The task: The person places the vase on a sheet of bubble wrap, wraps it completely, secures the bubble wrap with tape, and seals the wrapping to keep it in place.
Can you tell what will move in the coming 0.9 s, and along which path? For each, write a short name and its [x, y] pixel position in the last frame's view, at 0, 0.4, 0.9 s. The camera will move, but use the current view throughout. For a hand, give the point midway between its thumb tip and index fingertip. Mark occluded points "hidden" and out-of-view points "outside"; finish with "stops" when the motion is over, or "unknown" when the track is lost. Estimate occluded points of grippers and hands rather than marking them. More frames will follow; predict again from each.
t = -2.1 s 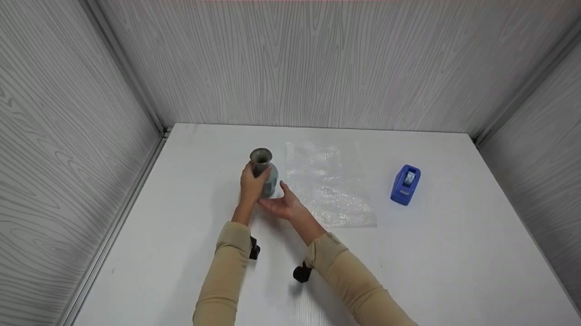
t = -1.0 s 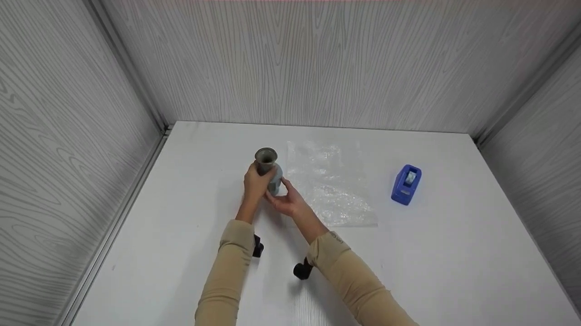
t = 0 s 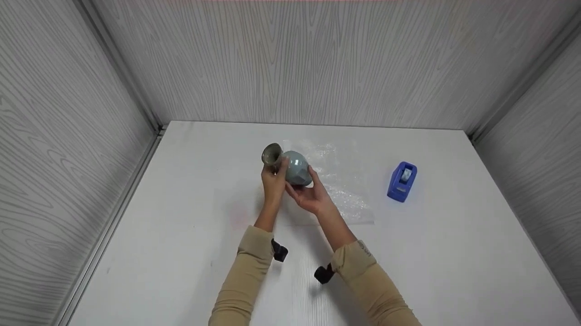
blue-gray ceramic vase: [290, 167] [313, 169] [325, 180]
left hand: [279, 152] [296, 157] [304, 173]
right hand: [296, 169] [321, 168] [337, 177]

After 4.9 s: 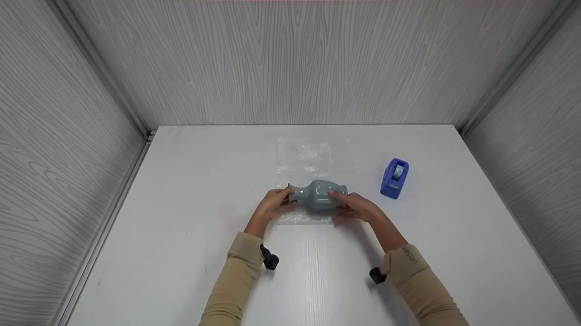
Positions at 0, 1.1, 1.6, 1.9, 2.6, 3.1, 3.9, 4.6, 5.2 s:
left hand: [291, 187] [288, 189] [288, 187] [296, 185] [305, 218] [305, 215] [314, 190] [310, 187] [310, 194]
right hand: [329, 193] [320, 194] [321, 194] [320, 194] [321, 194] [315, 203] [318, 188] [317, 186] [315, 192]

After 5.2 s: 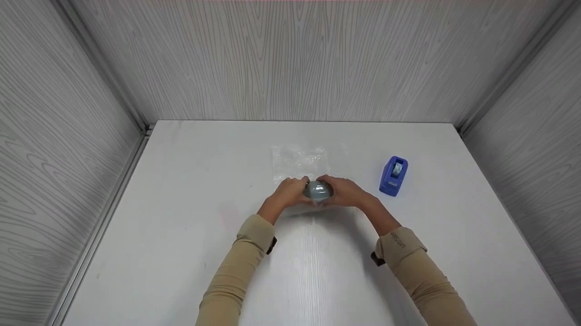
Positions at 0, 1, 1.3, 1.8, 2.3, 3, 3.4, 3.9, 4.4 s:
left hand: [309, 191] [310, 189] [315, 184] [318, 197] [317, 201] [315, 196] [314, 191] [316, 184] [315, 180]
right hand: [314, 189] [314, 187] [316, 187] [318, 186] [318, 185] [319, 182] [319, 179] [322, 175] [319, 183]

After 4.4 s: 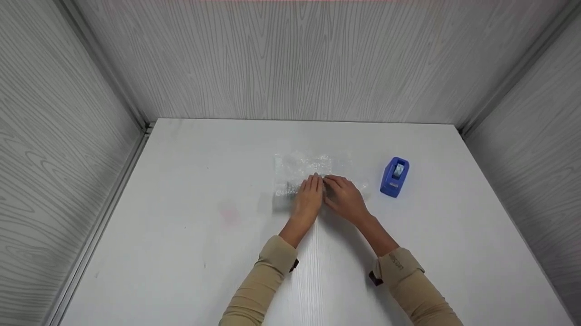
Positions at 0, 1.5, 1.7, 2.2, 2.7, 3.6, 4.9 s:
clear bubble wrap sheet: [318, 182] [317, 182] [317, 183] [318, 187] [319, 188] [320, 192] [319, 194]
left hand: [316, 180] [315, 174] [313, 173] [314, 182] [314, 181] [317, 196] [317, 190]

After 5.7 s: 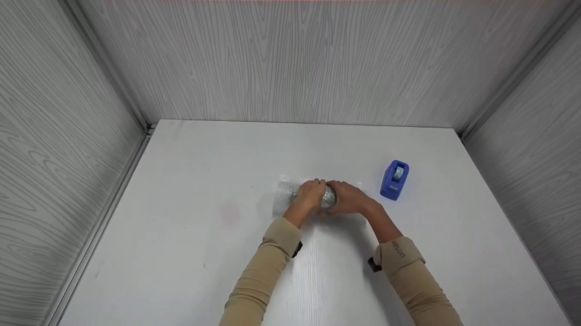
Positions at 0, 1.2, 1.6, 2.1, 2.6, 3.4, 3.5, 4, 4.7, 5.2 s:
left hand: [318, 192] [320, 179] [320, 184] [318, 183] [318, 186] [316, 186] [317, 185] [317, 189] [319, 179] [314, 183]

